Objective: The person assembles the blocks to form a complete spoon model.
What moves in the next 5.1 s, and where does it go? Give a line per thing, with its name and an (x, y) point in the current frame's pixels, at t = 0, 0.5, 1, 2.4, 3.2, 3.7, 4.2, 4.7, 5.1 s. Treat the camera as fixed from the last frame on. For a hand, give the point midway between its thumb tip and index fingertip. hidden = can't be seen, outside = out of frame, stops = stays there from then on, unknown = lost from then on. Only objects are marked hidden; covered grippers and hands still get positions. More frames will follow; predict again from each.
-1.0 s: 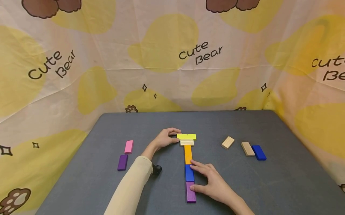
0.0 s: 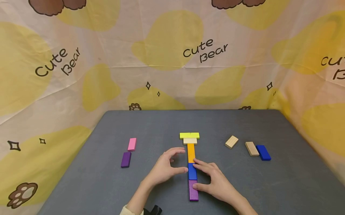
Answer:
left hand: (184, 160) (189, 169) (191, 174) stops
right hand: (189, 176) (189, 176) (189, 175) (189, 175) (214, 153) (232, 142) stops

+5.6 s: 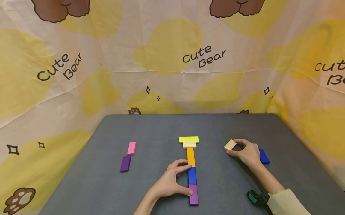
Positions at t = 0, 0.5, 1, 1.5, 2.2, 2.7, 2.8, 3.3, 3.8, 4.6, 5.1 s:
light wooden block: (230, 145) (230, 145) (231, 144) (211, 134) (198, 131) stops
right hand: (229, 147) (229, 147) (229, 145) (211, 134) (197, 131) stops

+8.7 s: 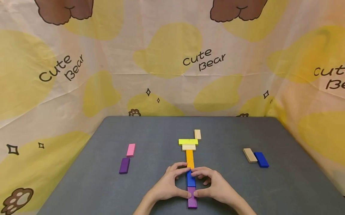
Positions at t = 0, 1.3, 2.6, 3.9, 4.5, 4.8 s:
dark purple block: (125, 165) (124, 165) (154, 143) (177, 133) stops
left hand: (189, 181) (119, 164) (151, 146) (174, 135) stops

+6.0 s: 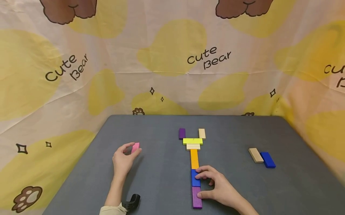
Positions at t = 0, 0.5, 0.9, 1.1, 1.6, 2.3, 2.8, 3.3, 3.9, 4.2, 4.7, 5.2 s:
pink block: (135, 148) (135, 149) (135, 149) (135, 149) (135, 149) (134, 147) (135, 145) (138, 144) (162, 138) (175, 136) (188, 135) (189, 135)
left hand: (135, 147) (132, 151) (132, 151) (131, 152) (131, 152) (129, 150) (130, 148) (133, 147) (155, 142) (169, 138) (182, 135) (185, 135)

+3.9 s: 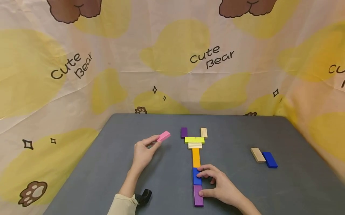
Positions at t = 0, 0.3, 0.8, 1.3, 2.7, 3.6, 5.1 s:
pink block: (164, 136) (177, 134) (190, 134) (191, 134) (195, 134) stops
left hand: (157, 140) (171, 137) (184, 133) (186, 134) (189, 135) (183, 131) (194, 181)

